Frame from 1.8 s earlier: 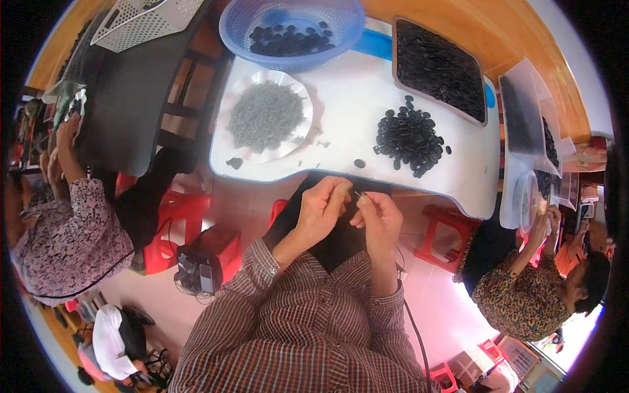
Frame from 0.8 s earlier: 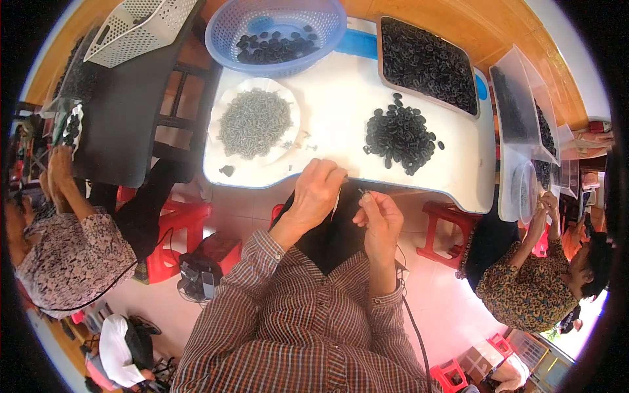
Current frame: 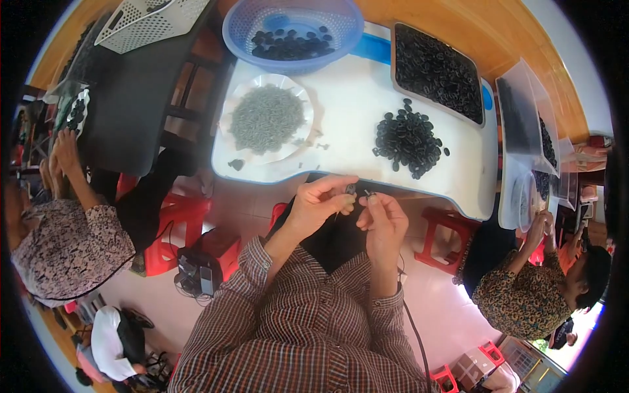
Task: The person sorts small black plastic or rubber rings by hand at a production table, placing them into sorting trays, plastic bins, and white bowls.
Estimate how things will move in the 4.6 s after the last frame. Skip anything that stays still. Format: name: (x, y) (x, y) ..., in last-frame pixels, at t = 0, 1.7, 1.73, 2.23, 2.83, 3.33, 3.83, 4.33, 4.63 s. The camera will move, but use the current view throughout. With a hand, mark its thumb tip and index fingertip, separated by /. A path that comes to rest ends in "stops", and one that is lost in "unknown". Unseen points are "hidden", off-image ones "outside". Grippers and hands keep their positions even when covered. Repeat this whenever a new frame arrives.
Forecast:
black oval plastic piece: (351, 190) (350, 193) (350, 193) (349, 197) (350, 200) stops
small black plastic ring: (370, 194) (370, 199) (370, 199) (362, 202) (360, 204) (357, 205) (357, 204) hidden hidden
left hand: (348, 199)/(355, 179) (344, 197)/(351, 184) (343, 197)/(351, 183) (346, 206)/(351, 185) (346, 209)/(353, 189) (349, 212)/(358, 194) stops
right hand: (377, 197)/(370, 196) (374, 201)/(369, 198) (374, 202)/(369, 198) (367, 206)/(361, 200) (365, 208)/(361, 204) (362, 209)/(360, 208) (362, 208)/(360, 207) (363, 209)/(363, 201) (362, 210)/(362, 202)

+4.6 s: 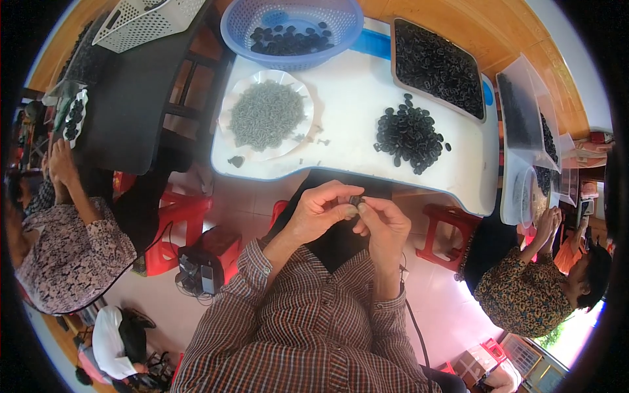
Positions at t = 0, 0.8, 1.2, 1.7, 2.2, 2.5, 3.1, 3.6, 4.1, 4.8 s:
black oval plastic piece: (355, 200) (354, 206) (354, 207) (354, 210) (355, 210) (354, 210) (353, 208) (353, 210) (351, 214) (350, 218)
left hand: (352, 209)/(360, 191) (352, 215)/(360, 196) (352, 216)/(361, 198) (351, 221)/(361, 202) (353, 221)/(361, 202) (353, 222)/(361, 201) (351, 219)/(360, 199) (348, 220)/(358, 202) (348, 222)/(358, 206) (349, 223)/(359, 213)
right hand: (365, 207)/(364, 198) (364, 209)/(361, 206) (363, 209)/(360, 208) (363, 213)/(361, 211) (363, 211)/(362, 211) (364, 211)/(362, 211) (363, 211)/(360, 209) (361, 213)/(360, 210) (360, 217)/(359, 212) (355, 218)/(358, 218)

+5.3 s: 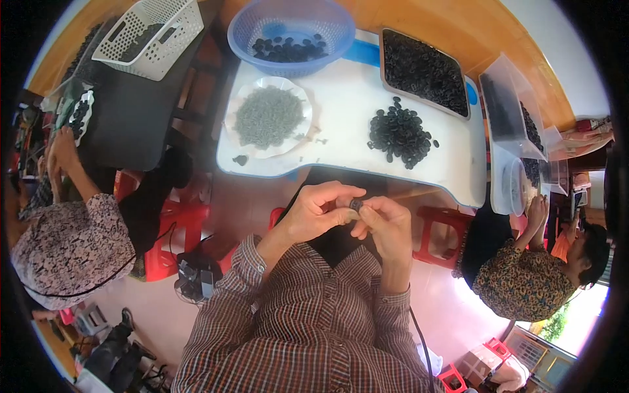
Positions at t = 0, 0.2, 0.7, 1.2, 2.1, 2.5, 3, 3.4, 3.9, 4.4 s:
black oval plastic piece: (356, 204) (354, 211) (355, 220) (354, 222) (359, 203) (363, 202) (367, 196) (365, 194) hidden hidden
left hand: (354, 214)/(362, 193) (352, 222)/(361, 201) (353, 230)/(362, 211) (353, 232)/(362, 214) (355, 211)/(363, 195) (361, 210)/(370, 193) (363, 203)/(371, 187) (365, 202)/(371, 186) (290, 67)/(282, 56) (363, 145)/(363, 139)
right hand: (365, 208)/(361, 207) (364, 211)/(359, 212) (369, 219)/(361, 220) (366, 221)/(362, 224) (373, 206)/(365, 207) (374, 204)/(369, 208) (380, 195)/(371, 200) (374, 194)/(370, 198) (369, 190)/(364, 195) (374, 184)/(372, 187)

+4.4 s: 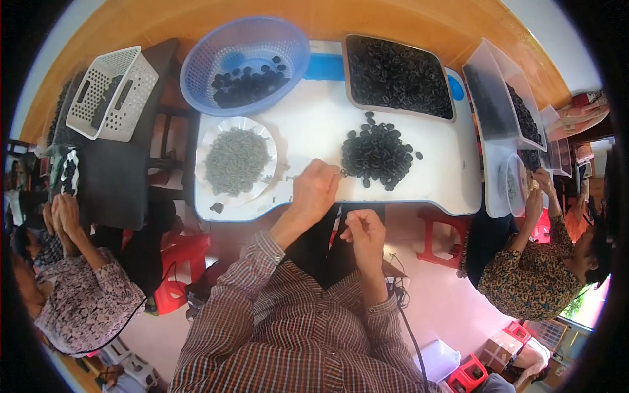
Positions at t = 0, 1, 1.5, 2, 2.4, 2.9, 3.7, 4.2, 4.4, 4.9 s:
small black plastic ring: (343, 172) (345, 196) (339, 211) hidden hidden hidden (328, 221) stops
tiny gray plastic pin: hidden hidden (291, 199) (291, 199) hidden hidden (322, 222) hidden hidden hidden
left hand: (337, 174)/(336, 168) (341, 200)/(338, 197) (334, 211)/(338, 213) (333, 215)/(335, 218) (307, 209)/(300, 201) (294, 207)/(293, 198) (316, 221)/(318, 219) (319, 223)/(323, 223) (318, 222)/(323, 224) (313, 217)/(319, 221)
right hand: (352, 214)/(351, 217) (354, 207)/(351, 204) (348, 214)/(344, 219) (342, 218)/(337, 219) (338, 217)/(335, 220) (343, 214)/(336, 219) (336, 225)/(331, 222) (333, 227)/(328, 223) stops

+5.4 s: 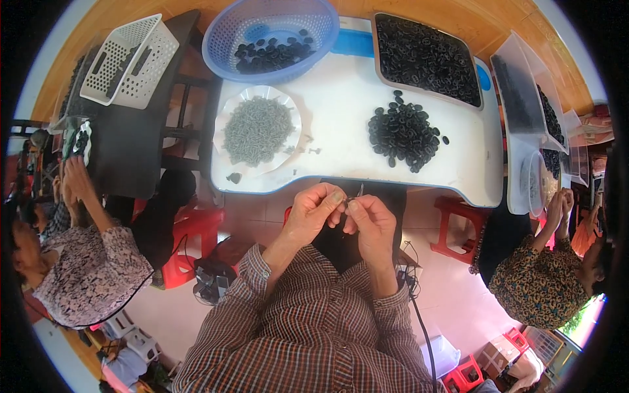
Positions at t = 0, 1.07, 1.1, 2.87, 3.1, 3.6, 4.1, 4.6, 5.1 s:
small black plastic ring: (348, 200) hidden hidden (401, 193) (397, 194) (394, 192) (383, 193) stops
black oval plastic piece: hidden hidden hidden hidden hidden (369, 177) (363, 189) (364, 192) (366, 194)
left hand: (338, 192)/(343, 199) (345, 197)/(347, 202) (346, 197)/(348, 202) (387, 177)/(386, 165) (381, 176)/(381, 166) (364, 174)/(367, 174) (359, 196)/(365, 182) (358, 197)/(364, 183) (360, 199)/(365, 188)
right hand: (356, 203)/(350, 206) (354, 206)/(354, 209) (355, 206)/(354, 209) (407, 198)/(402, 201) (404, 198)/(398, 200) (400, 196)/(393, 196) (388, 198)/(381, 192) (383, 199)/(378, 193) (386, 200)/(383, 195)

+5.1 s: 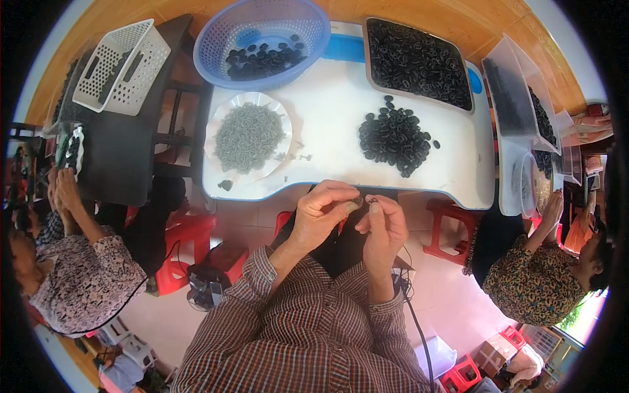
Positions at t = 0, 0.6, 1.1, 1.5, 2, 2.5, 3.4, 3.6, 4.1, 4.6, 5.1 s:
small black plastic ring: (372, 199) (369, 200) (367, 201) (364, 203) (356, 207) (354, 206) (352, 206) (352, 207) hidden hidden hidden
black oval plastic piece: (358, 200) (353, 202) (353, 205) (346, 201) (343, 202) (343, 203) (346, 206) (346, 207) (347, 207) (345, 209) (345, 216)
thin red-handled metal tool: (343, 223) (341, 225) (341, 226) (342, 223) (343, 221) (342, 221) (342, 221) (342, 221) (343, 221) (341, 218) (345, 207)
left hand: (351, 206)/(356, 194) (351, 209)/(354, 189) (349, 210)/(355, 197) (342, 206)/(348, 191) (340, 210)/(345, 192) (340, 212)/(346, 193) (343, 213)/(350, 195) (344, 213)/(351, 196) (344, 214)/(351, 197) (342, 215)/(351, 200) (341, 221)/(349, 207)
right hand: (377, 206)/(374, 201) (376, 206)/(371, 201) (373, 207)/(368, 202) (370, 207)/(365, 205) (363, 212)/(357, 210) unknown

